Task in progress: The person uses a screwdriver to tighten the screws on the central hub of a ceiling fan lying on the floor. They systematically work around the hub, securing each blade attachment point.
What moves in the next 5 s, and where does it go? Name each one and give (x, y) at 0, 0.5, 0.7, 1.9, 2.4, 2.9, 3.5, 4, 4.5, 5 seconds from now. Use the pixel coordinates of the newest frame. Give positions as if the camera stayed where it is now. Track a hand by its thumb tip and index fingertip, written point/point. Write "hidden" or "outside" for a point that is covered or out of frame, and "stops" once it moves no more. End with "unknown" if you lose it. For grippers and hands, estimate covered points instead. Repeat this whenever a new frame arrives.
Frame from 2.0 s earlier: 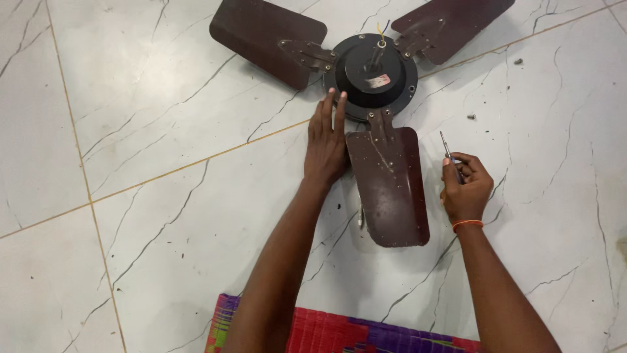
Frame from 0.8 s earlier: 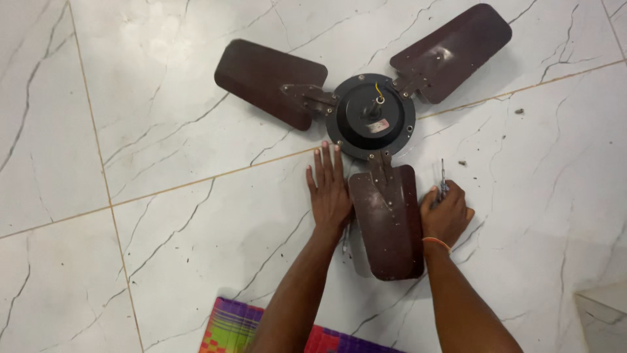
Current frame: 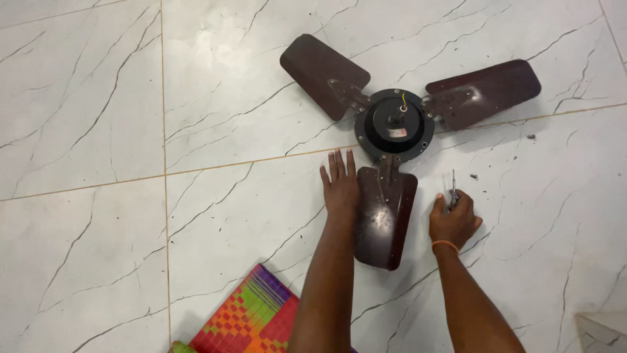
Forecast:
three-blade brown ceiling fan: (394, 126) (394, 126) (394, 126) (390, 120) (388, 110) stops
small screwdriver: (454, 193) (450, 184) (451, 191) (450, 162) (463, 166) (456, 169) (454, 167) (456, 159) stops
left hand: (353, 174)/(346, 147) (357, 174)/(367, 137) (367, 156)/(374, 120) (382, 193)/(388, 122) (385, 132)/(390, 111) (382, 133)/(403, 102) (397, 140)/(406, 95) (396, 133)/(401, 94) (397, 135)/(405, 98) (398, 135)/(405, 98)
right hand: (438, 198)/(452, 197) (437, 189)/(451, 188) (438, 193)/(451, 191) (459, 173)/(464, 175) (447, 170)/(458, 166) (441, 172)/(448, 156) stops

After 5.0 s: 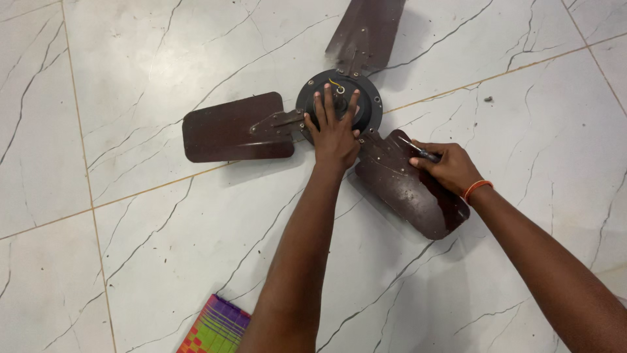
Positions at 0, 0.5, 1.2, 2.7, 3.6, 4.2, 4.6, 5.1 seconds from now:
small screwdriver: (421, 150) (422, 152) (422, 151) (430, 117) (389, 130) (386, 131) (380, 130) (373, 130)
left hand: (356, 132)/(356, 91) (357, 132)/(358, 91) (357, 132)/(355, 90) (341, 120)/(355, 86) (348, 104)/(339, 84) (351, 106)/(343, 83) (349, 128)/(347, 86) (346, 126)/(346, 90)
right hand: (409, 161)/(410, 143) (410, 164)/(411, 144) (409, 164)/(410, 144) (425, 124)/(429, 113) (388, 135)/(388, 131) (392, 134)/(385, 130) (387, 140)/(382, 133) (374, 130)/(375, 129)

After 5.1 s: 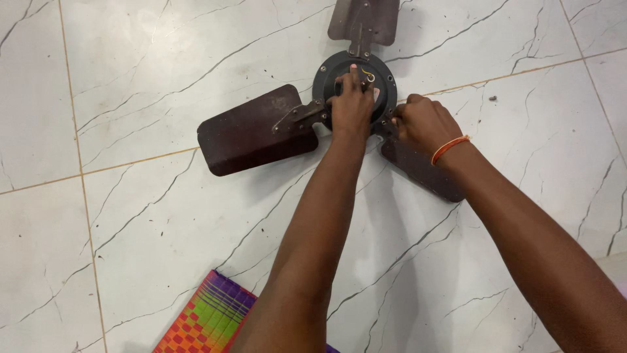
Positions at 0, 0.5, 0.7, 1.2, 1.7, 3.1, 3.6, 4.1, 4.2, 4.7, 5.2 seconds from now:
three-blade brown ceiling fan: (355, 92) (354, 92) (355, 91) (360, 89) (361, 89) (368, 85) (368, 84) (369, 83) (370, 84) (368, 83) (359, 85)
small screwdriver: (394, 119) (406, 121) (411, 122) (423, 125) (457, 117) (423, 151) (478, 132) (511, 109) (511, 108) (494, 119) (438, 95)
small metal screw: (493, 98) (493, 98) (493, 98) (493, 98) (493, 98) (493, 98) (493, 98) (488, 112) (487, 114) (482, 127) (413, 100)
left hand: (363, 114)/(368, 78) (362, 104)/(365, 76) (362, 100)/(366, 73) (354, 120)/(382, 85) (354, 121)/(382, 94) (363, 119)/(377, 84) (366, 120)/(378, 80) (368, 122)/(386, 74) (365, 122)/(386, 76) (364, 121)/(385, 75) (360, 118)/(377, 74)
right hand: (396, 119)/(396, 118) (398, 113)/(408, 121) (401, 124)/(410, 123) (424, 132)/(424, 122) (462, 123)/(467, 114) (425, 162)/(429, 153) (481, 141)/(472, 138) (514, 123)/(511, 109) (513, 121)/(512, 101) (486, 126)/(489, 126) (414, 101)/(414, 98)

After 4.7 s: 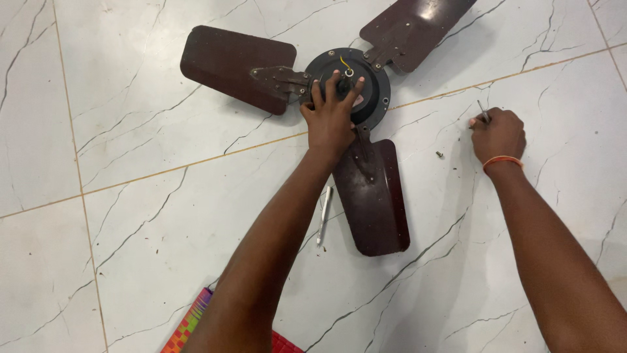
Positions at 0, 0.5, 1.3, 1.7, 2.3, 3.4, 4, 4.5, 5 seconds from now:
small screwdriver: (484, 115) (418, 96) (381, 114) (374, 119) (369, 126) (382, 109) (387, 113) (401, 115) (395, 111)
small metal screw: (471, 125) (388, 106) (358, 126) (356, 130) hidden hidden hidden (362, 122) (362, 122)
left hand: (347, 129)/(363, 80) (342, 125)/(354, 80) (348, 123)/(355, 79) (354, 120)/(355, 79) (349, 127)/(354, 80) (357, 125)/(355, 80) (354, 118)/(357, 78) (347, 108)/(356, 78) (335, 114)/(343, 96)
right hand: (476, 123)/(479, 122) (394, 105)/(393, 101) (367, 124)/(365, 120) (365, 128)/(362, 127) (375, 130)/(364, 127) (368, 129)/(372, 131) (366, 127)/(372, 128) (393, 128)/(395, 127) (401, 117)/(395, 107)

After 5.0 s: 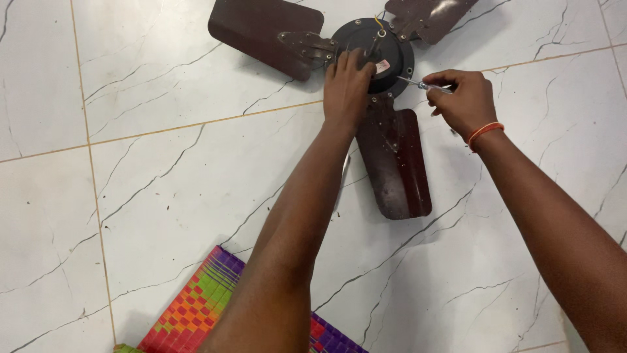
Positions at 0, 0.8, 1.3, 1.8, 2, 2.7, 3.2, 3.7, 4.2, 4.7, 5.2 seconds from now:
small screwdriver: (425, 86) (421, 92) (419, 94) (401, 93) (399, 92) (396, 93) (403, 89) (400, 92) (397, 97) (397, 95) (403, 92)
left hand: (361, 87)/(372, 69) (385, 102)/(387, 94) (387, 102)/(391, 95) (387, 102)/(394, 91) (385, 104)/(395, 91) (387, 104)/(391, 90) (385, 103)/(392, 95) (383, 103)/(391, 95) (384, 104)/(388, 90) stops
right hand: (431, 92)/(425, 82) (414, 98)/(416, 91) (412, 99)/(413, 92) (399, 89)/(415, 89) (399, 87)/(417, 80) (395, 82)/(421, 86) (404, 80)/(426, 82) (406, 93)/(415, 84) (404, 96)/(420, 84) (399, 88)/(421, 88) (405, 94)/(420, 84)

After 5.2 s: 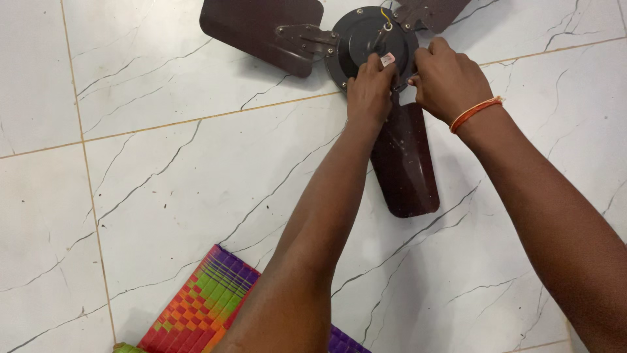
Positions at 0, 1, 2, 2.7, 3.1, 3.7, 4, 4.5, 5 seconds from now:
small screwdriver: (409, 79) (400, 84) (401, 83) (405, 82) (408, 80) (408, 72) (406, 68) (415, 63) (414, 68)
left hand: (385, 88)/(392, 79) (388, 92)/(393, 86) (390, 87)/(394, 72) (383, 87)/(394, 73) (386, 90)/(394, 78) (391, 89)/(396, 71) (388, 87)/(397, 64) (369, 73)/(357, 31) (365, 77)/(370, 34)
right hand: (411, 81)/(428, 71) (402, 79)/(425, 79) (406, 86)/(416, 69) (413, 82)/(418, 69) (408, 73)/(429, 69) (406, 64)/(423, 58) (413, 57)/(430, 57) (410, 51)/(431, 51) (412, 47)/(429, 50)

